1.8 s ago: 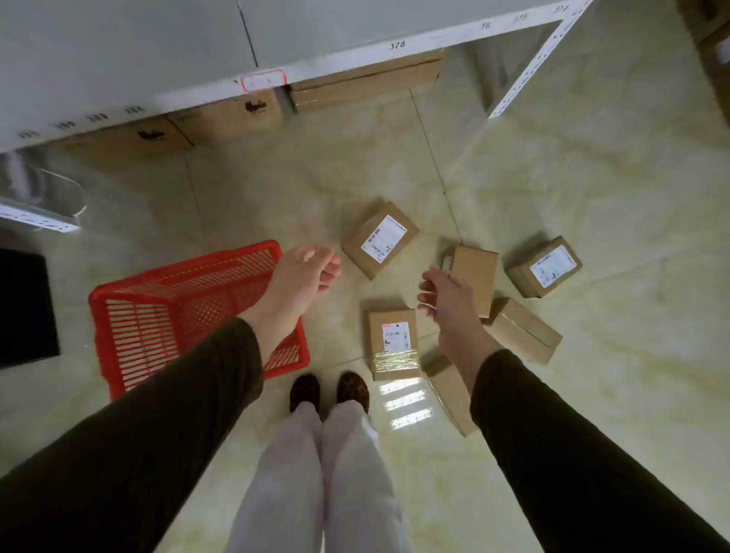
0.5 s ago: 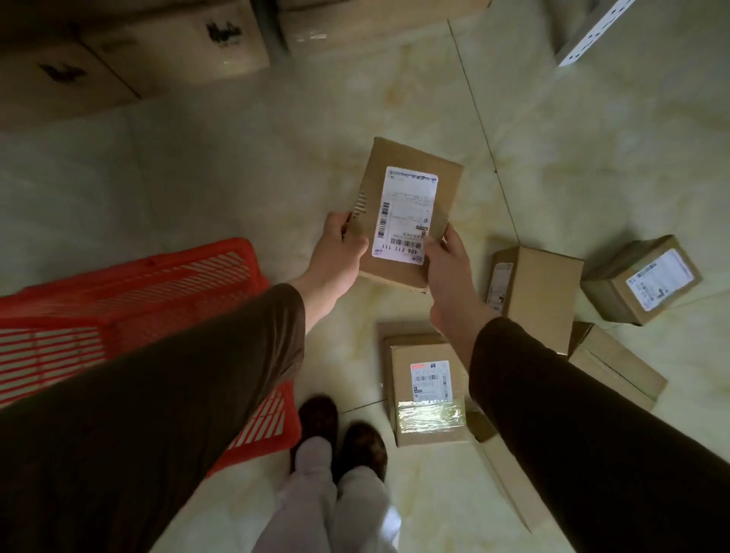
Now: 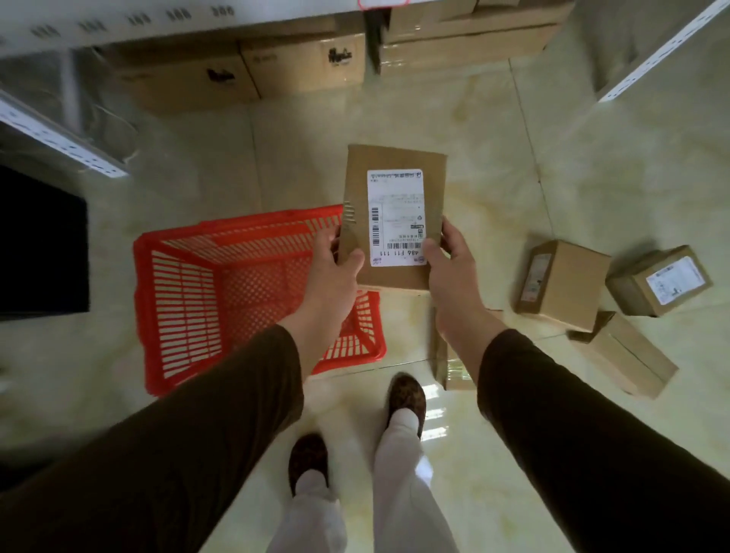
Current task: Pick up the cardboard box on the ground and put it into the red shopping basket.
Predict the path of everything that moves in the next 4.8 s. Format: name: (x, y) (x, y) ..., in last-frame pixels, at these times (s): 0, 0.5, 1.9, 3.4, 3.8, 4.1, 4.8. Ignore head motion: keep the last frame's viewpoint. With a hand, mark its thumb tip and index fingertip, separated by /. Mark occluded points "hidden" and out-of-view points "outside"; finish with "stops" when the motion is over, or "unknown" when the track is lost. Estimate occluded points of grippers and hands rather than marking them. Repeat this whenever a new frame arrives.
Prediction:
cardboard box with white label: (394, 217) (253, 298) (243, 302) (227, 301) stops
left hand: (358, 249)/(350, 227) (227, 337)/(211, 313) (211, 296)/(212, 266) (202, 305)/(200, 270) (243, 329)/(240, 295) (327, 369)/(324, 337) (479, 385)/(464, 355)
right hand: (428, 243)/(435, 216) (292, 312)/(291, 294) (248, 336)/(303, 292) (260, 328)/(252, 333) (318, 345)/(310, 350) (415, 392)/(408, 392) (558, 394)/(548, 396)

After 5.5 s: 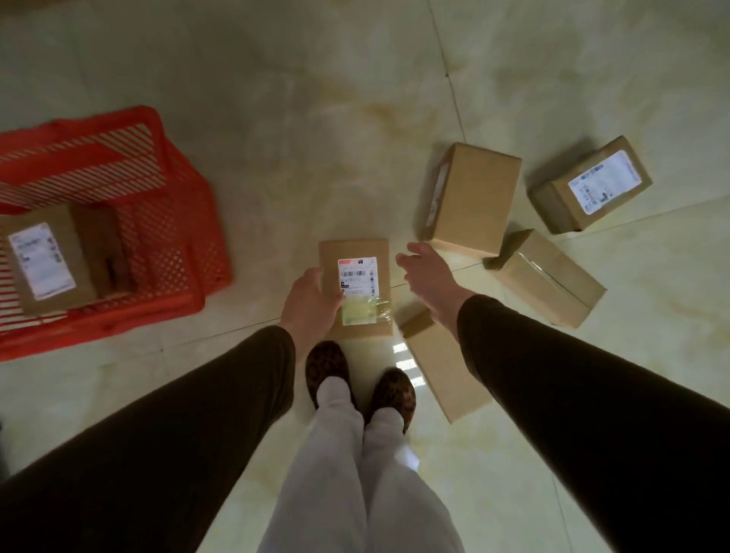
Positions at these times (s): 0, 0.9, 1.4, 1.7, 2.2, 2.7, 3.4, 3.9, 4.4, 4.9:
cardboard box with label and yellowish tape: (356, 287) (350, 256) (157, 206) (17, 262) outside (38, 231) (119, 238) (118, 239) (103, 234) (103, 234)
left hand: (336, 293)/(325, 273) (317, 275)/(310, 280) (96, 256)/(106, 253) outside outside outside (73, 225)/(85, 193) (80, 229)/(89, 196) (33, 230)/(36, 180) (35, 290)/(59, 233)
right hand: (399, 257)/(405, 245) (383, 225)/(390, 201) (192, 145)/(221, 115) (42, 225)/(77, 200) (44, 251)/(80, 221) (49, 263)/(118, 232) (155, 272)/(171, 272) (164, 278)/(157, 282) (104, 241)/(128, 235) (146, 297)/(202, 267)

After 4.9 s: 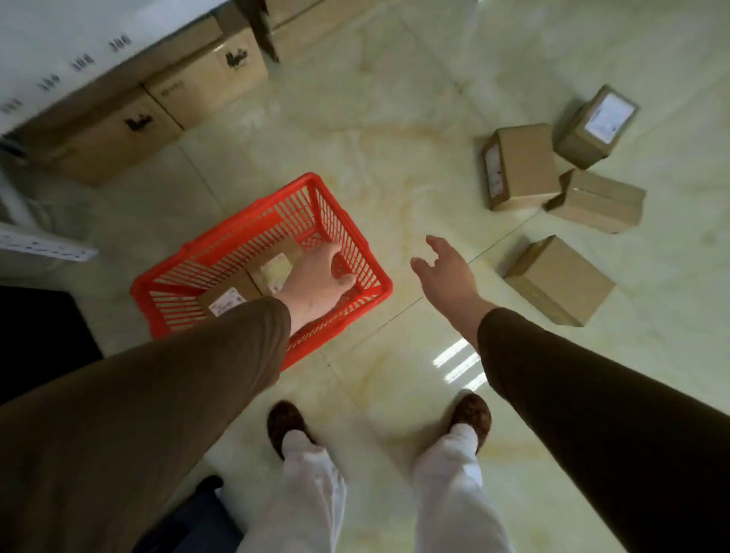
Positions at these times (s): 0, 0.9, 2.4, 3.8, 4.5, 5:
narrow cardboard box with taped seam: (598, 202) (598, 202) (579, 216) (408, 238) (308, 264) (309, 257)
left hand: (354, 273)/(340, 243) (558, 199)/(534, 190) (599, 213)/(567, 217) (407, 243)/(378, 237) (298, 269)/(272, 262) (325, 260)/(296, 261)
right hand: (416, 256)/(429, 235) (620, 186)/(616, 181) (619, 204)/(606, 197) (441, 224)/(432, 207) (326, 258)/(326, 241) (328, 251)/(324, 245)

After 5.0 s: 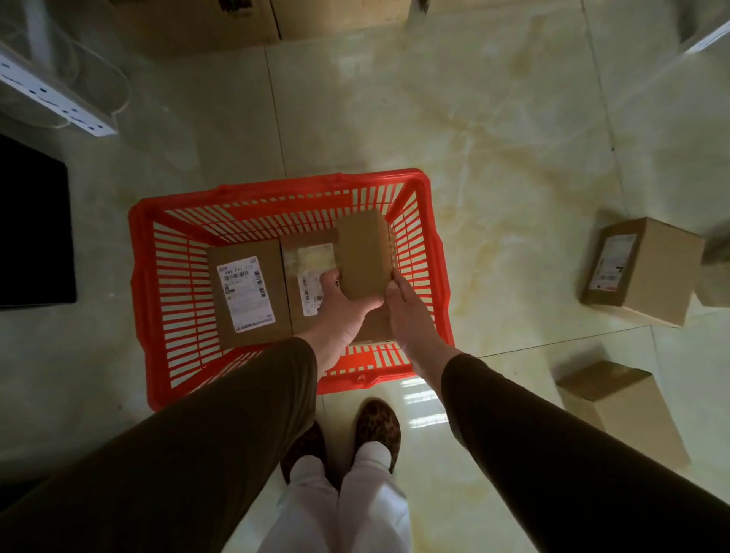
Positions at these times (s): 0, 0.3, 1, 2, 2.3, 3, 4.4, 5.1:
plain brown cardboard box: (626, 414) (626, 414) (626, 414) (626, 414) (626, 414) (626, 414) (660, 424) (429, 416)
left hand: (387, 293)/(348, 272) (381, 312)/(359, 274) (374, 311)/(374, 277) (617, 422)/(575, 375) (722, 476)/(666, 426) (724, 470)/(676, 435) (634, 435)/(577, 401) (380, 425)/(340, 394)
right hand: (395, 281)/(390, 266) (403, 284)/(390, 273) (380, 286)/(381, 285) (691, 461)/(674, 429) outside outside (699, 402)/(677, 359) (464, 370)/(454, 323)

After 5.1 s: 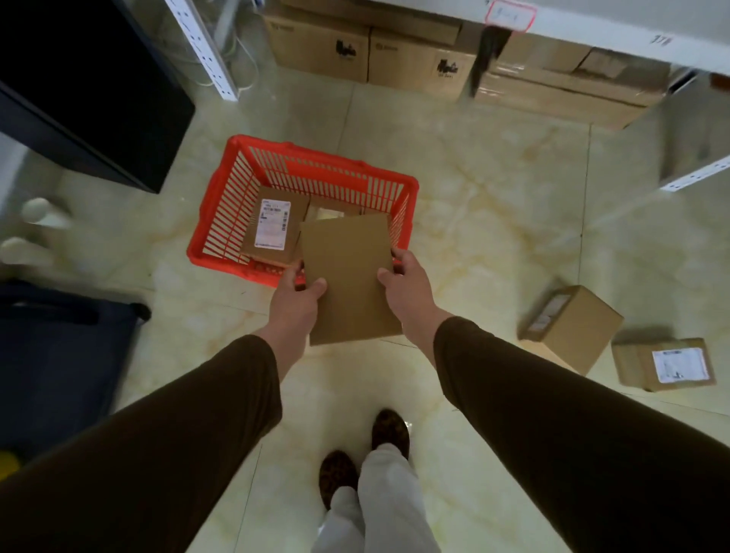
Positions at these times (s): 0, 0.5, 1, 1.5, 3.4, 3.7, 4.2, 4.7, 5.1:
plain brown cardboard box: (350, 278) (284, 237) (273, 209) (276, 209) (267, 211) stops
left hand: (322, 277)/(307, 259) (253, 240)/(255, 220) (241, 190)/(243, 177) (269, 179)/(262, 153) (259, 196)/(273, 158) (291, 202)/(305, 167) (433, 281)/(441, 248) (548, 310)/(543, 279) (603, 318)/(588, 288)
right hand: (381, 267)/(388, 247) (294, 218)/(337, 182) (296, 208)/(326, 207) (286, 230)/(305, 246) (283, 244)/(295, 251) (344, 239)/(360, 244) (490, 327)/(500, 327) (600, 341)/(596, 342) (644, 343)/(633, 346)

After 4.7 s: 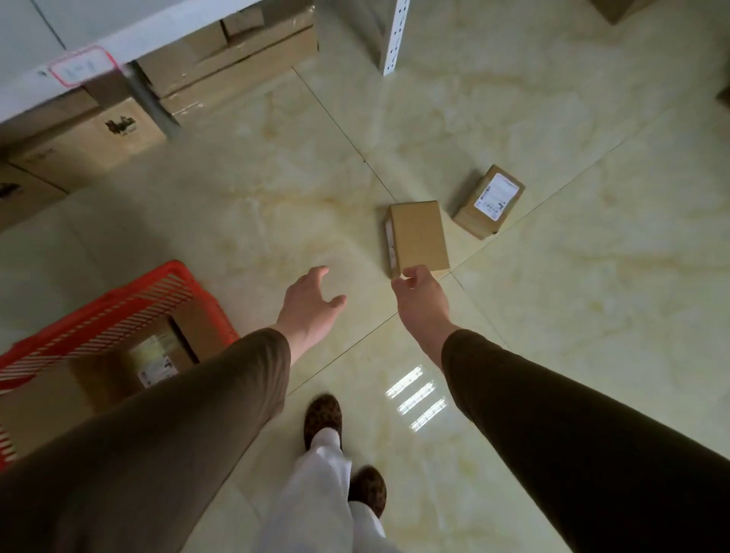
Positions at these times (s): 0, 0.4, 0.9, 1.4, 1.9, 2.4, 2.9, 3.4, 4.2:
brown cardboard box with side label: (417, 238) (417, 238) (417, 238) (417, 239) (397, 222) (291, 257) (187, 342) (125, 385) (134, 360)
left hand: (343, 293)/(326, 265) (392, 250)/(369, 232) (419, 240)/(393, 233) (414, 251)/(404, 244) (395, 244)/(372, 231) (282, 299)/(250, 279) (165, 380)/(143, 377) (71, 434)/(52, 414) (72, 364)/(50, 329)
right hand: (398, 277)/(403, 273) (437, 236)/(438, 239) (459, 223)/(462, 214) (439, 245)/(437, 237) (433, 228)/(425, 218) (325, 256)/(324, 242) (204, 334)/(213, 304) (86, 368)/(125, 308) (134, 394)/(187, 370)

